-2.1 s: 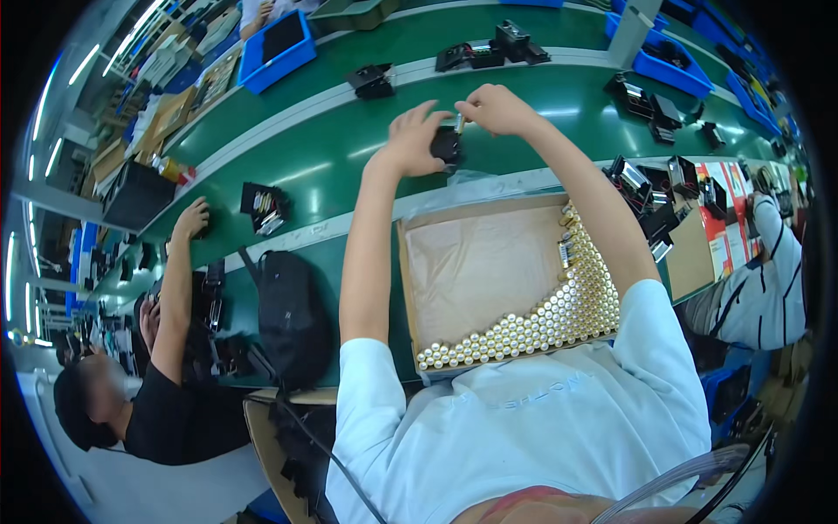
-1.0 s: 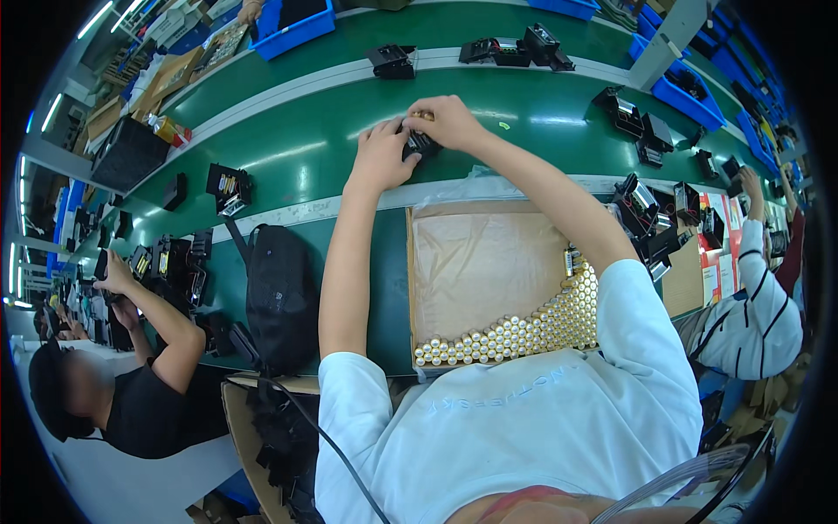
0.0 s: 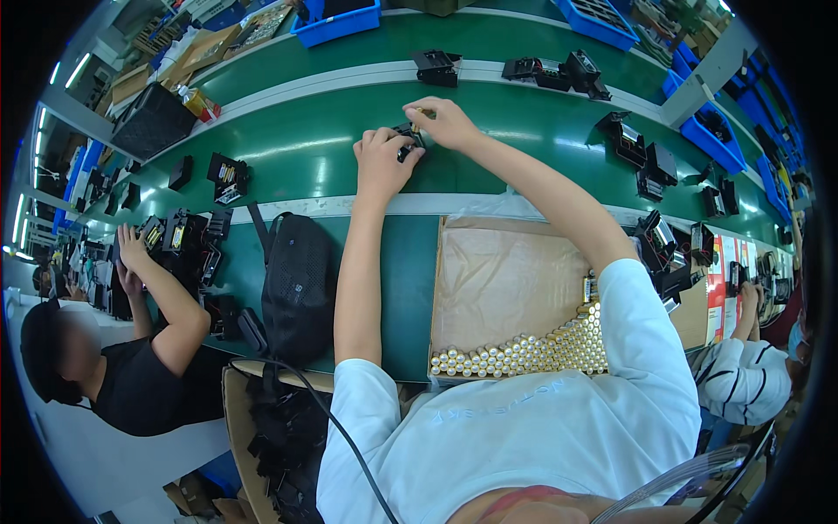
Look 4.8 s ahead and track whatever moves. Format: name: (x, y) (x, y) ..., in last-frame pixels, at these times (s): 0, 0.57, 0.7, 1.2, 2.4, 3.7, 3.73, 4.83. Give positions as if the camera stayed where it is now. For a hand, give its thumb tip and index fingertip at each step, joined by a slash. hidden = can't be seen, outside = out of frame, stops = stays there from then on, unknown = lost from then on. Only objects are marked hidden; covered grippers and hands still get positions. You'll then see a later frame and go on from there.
black plastic device housing: (407, 141) (387, 148) (384, 148) (286, 180) stops
black plastic device housing: (626, 140) (626, 140) (626, 140) (626, 140) (567, 130) (478, 130) (476, 133) (298, 155)
handful of gold AA batteries: (426, 114) (354, 134) (335, 140) (260, 172) stops
handful of gold AA batteries: hidden hidden hidden (433, 366) (534, 122) (459, 123) (457, 125) (315, 146)
left hand: (416, 153)/(409, 144) (379, 149)/(374, 148) (370, 145)/(365, 146) (419, 127)/(415, 117) (520, 101)/(518, 99) (455, 130)/(439, 98) (453, 130)/(437, 97) (452, 130)/(452, 102)
right hand: (411, 123)/(410, 110) (377, 136)/(384, 133) (370, 155)/(380, 144) (425, 377)/(434, 358) (526, 111)/(535, 123) (457, 124)/(467, 129) (455, 122)/(464, 128) (442, 357)/(454, 356)

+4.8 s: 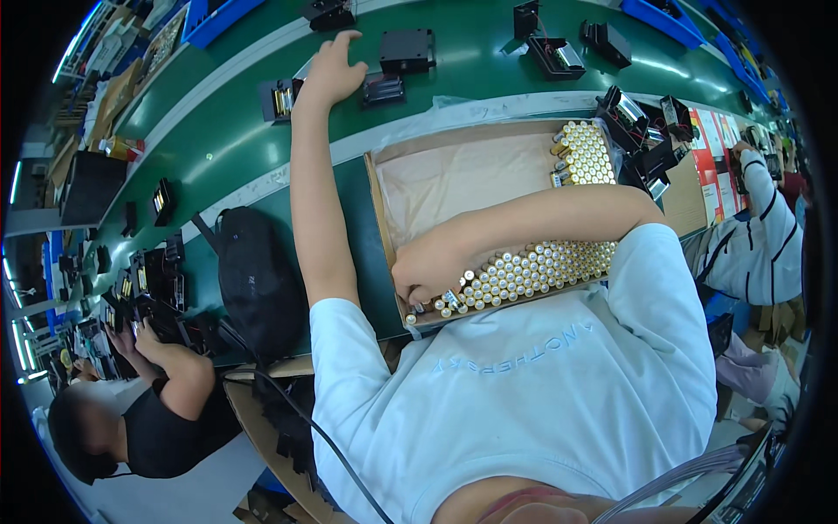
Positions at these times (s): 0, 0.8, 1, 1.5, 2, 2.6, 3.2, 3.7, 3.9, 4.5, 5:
black plastic device housing: (399, 63) (343, 59) (332, 54) (336, 64) (330, 72) (308, 69) (287, 90) (138, 211) stops
black plastic device housing: (551, 51) (551, 51) (551, 51) (551, 51) (551, 51) (551, 51) (551, 51) (551, 51) (354, 81) (328, 94) (305, 65)
handful of gold AA batteries: (419, 307) (411, 284) (396, 218) (346, 33) (345, 65) (338, 59) (302, 83) (242, 129) stops
handful of gold AA batteries: hidden hidden hidden hidden hidden hidden hidden (428, 252) (444, 265) (444, 260) (334, 42)
left hand: (361, 63)/(352, 37) (324, 61)/(316, 48) (320, 35)/(316, 26) (313, 41)/(308, 39) (314, 57)/(309, 58) (324, 65)/(301, 59) (297, 84)/(271, 73) (320, 59)/(293, 50) (339, 40)/(314, 47) (333, 45)/(315, 55) (313, 75)/(297, 61)
right hand: (419, 301)/(433, 296) (421, 288)/(423, 289) (406, 237)/(405, 236) (331, 33)/(346, 36) (337, 66)/(349, 59) (320, 60)/(337, 55) (328, 98)/(346, 97) (463, 244)/(439, 235) (457, 254)/(445, 248) (448, 248)/(446, 240) (348, 43)/(336, 43)

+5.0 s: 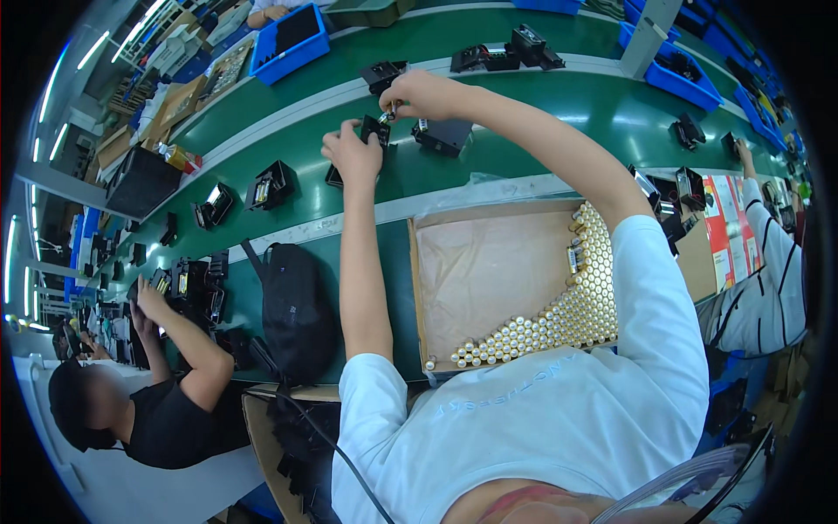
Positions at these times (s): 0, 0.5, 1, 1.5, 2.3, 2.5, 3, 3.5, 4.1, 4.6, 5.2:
black plastic device housing: (368, 139) (345, 147) (332, 152) (306, 165) (272, 183) (256, 194) (246, 236) (259, 237) stops
black plastic device housing: (443, 134) (443, 134) (443, 134) (443, 134) (443, 134) (443, 134) (323, 177) (364, 169) (348, 174) (395, 158) (390, 158)
handful of gold AA batteries: (389, 114) (354, 130) (337, 144) (330, 159) (304, 163) (284, 174) hidden hidden hidden hidden hidden
handful of gold AA batteries: hidden hidden hidden hidden hidden hidden hidden hidden hidden (416, 194) (395, 162)
left hand: (368, 139)/(355, 124) (337, 139)/(333, 131) (320, 141)/(320, 139) (316, 149)/(304, 149) (309, 165)/(281, 160) (297, 174)/(268, 172) (275, 181)/(258, 174) (364, 143)/(335, 147) (336, 139)/(317, 137) (395, 132)/(387, 116) (388, 123)/(383, 121)
right hand: (401, 117)/(391, 115) (363, 120)/(357, 122) (333, 133)/(334, 129) (333, 158)/(343, 151) (298, 154)/(309, 152) (305, 162)/(309, 149) (362, 161)/(343, 143) (437, 221)/(420, 216) (461, 365)/(457, 353) (415, 171)/(430, 179) (398, 141)/(415, 135)

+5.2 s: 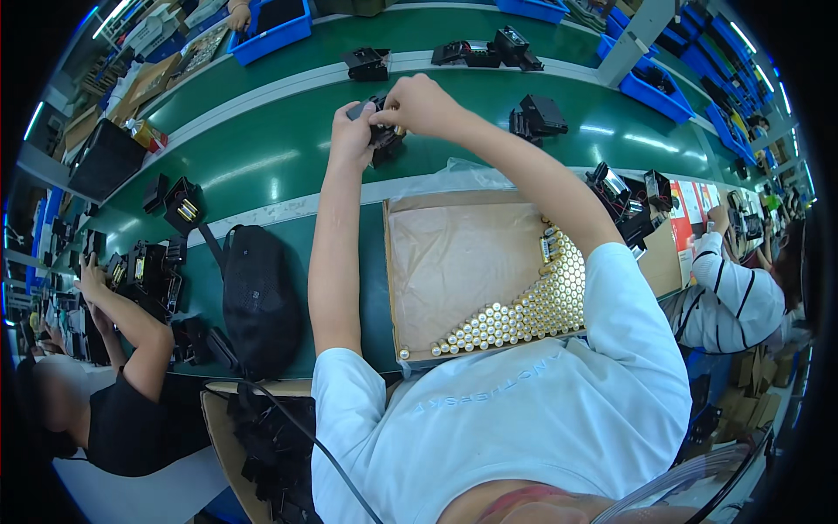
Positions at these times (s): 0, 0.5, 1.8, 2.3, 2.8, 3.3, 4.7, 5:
black plastic device housing: (381, 128) (371, 126) (231, 191) stops
black plastic device housing: (537, 118) (537, 118) (455, 132) (417, 124) (428, 148) (424, 144) stops
handful of gold AA batteries: (392, 128) (383, 115) hidden (301, 164) (301, 164) (301, 164) hidden hidden
handful of gold AA batteries: hidden hidden hidden hidden hidden (410, 318) (415, 123) (414, 127)
left hand: (369, 105)/(363, 102) (368, 109)/(356, 103) (319, 120)/(302, 105) (408, 108)/(406, 109) (417, 119)/(410, 110) (422, 121)/(415, 110) (419, 118)/(403, 105) (415, 117)/(401, 105)
right hand: (378, 122)/(396, 118) (379, 103)/(385, 100) (447, 143)/(441, 115) (406, 121)/(410, 88) (411, 357)/(414, 350) (418, 308)/(414, 311) (493, 322)/(489, 313) (479, 257)/(479, 255)

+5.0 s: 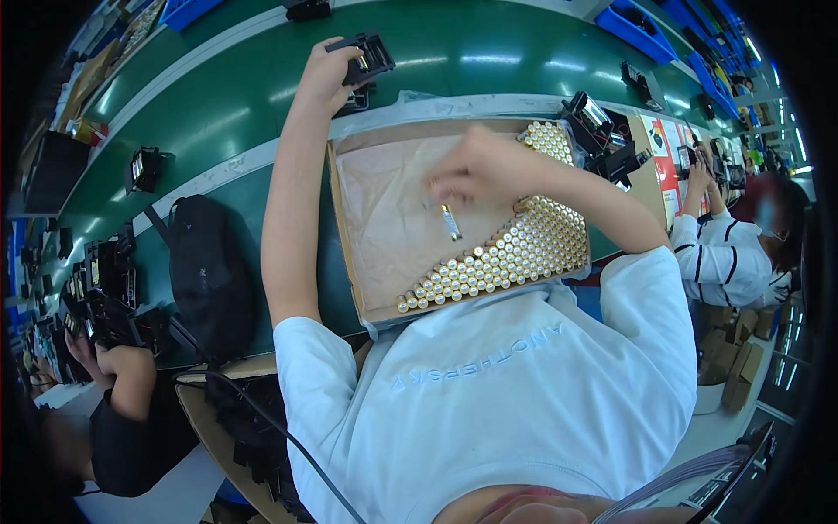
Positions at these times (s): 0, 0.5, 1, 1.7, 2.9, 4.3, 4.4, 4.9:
black plastic device housing: (363, 65) (358, 63) (343, 66) (347, 59) (251, 123) (113, 193) stops
handful of gold AA batteries: (361, 60) (366, 52) (342, 58) (358, 51) hidden (208, 120) stops
gold AA battery: (450, 221) (399, 257) (368, 290) (366, 294) hidden hidden hidden hidden
left hand: (361, 49)/(345, 40) (362, 49)/(342, 40) (366, 62)/(338, 37) (343, 57)/(326, 40) (276, 68)/(261, 65) (137, 229)/(128, 234) (135, 228)/(126, 234) (101, 217)/(100, 218)
right hand: (443, 196)/(442, 195) (377, 57)/(371, 38) (376, 284)/(384, 264) (373, 291)/(370, 279) (338, 103)/(326, 91) (421, 273)/(405, 264) (423, 281)/(406, 271) (412, 314)/(407, 296)

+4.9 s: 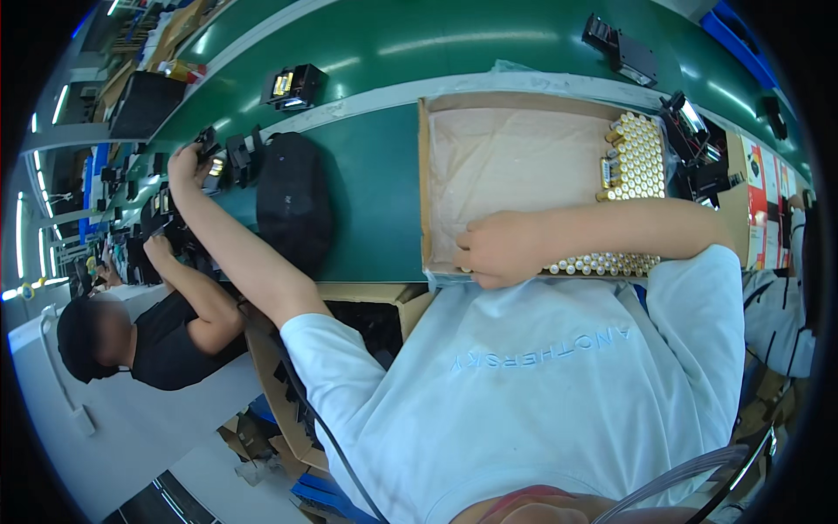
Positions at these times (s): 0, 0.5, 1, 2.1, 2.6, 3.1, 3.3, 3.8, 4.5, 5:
black plastic device housing: (223, 155) (221, 112) (363, 25) (369, 18) (357, 25) (320, 61) stops
black plastic device housing: (622, 52) (622, 52) (622, 52) (622, 52) (622, 52) (622, 52) (622, 52) (459, 34) (425, 17) outside
handful of gold AA batteries: hidden (452, 250) (399, 9) (388, 11) (377, 15) (335, 41) (316, 54) stops
handful of gold AA batteries: hidden hidden hidden hidden hidden (505, 228) (502, 217) (518, 179) (477, 211) (481, 30)
left hand: (195, 146)/(195, 146) (197, 111)/(184, 109) (351, 2)/(350, 2) (399, 12)/(377, 2) (392, 23)/(362, 1) (381, 13)/(342, 7) (477, 52)/(435, 23) (447, 29)/(413, 14) (471, 29)/(467, 7) (432, 20)/(417, 12)
right hand: (477, 277)/(477, 258) (454, 265)/(469, 245) (390, 3)/(396, 0) outside (380, 6)/(407, 17) (492, 214)/(509, 201) (492, 211)/(510, 204) (493, 173)/(495, 181) (476, 223)/(492, 212) (475, 18)/(490, 37)

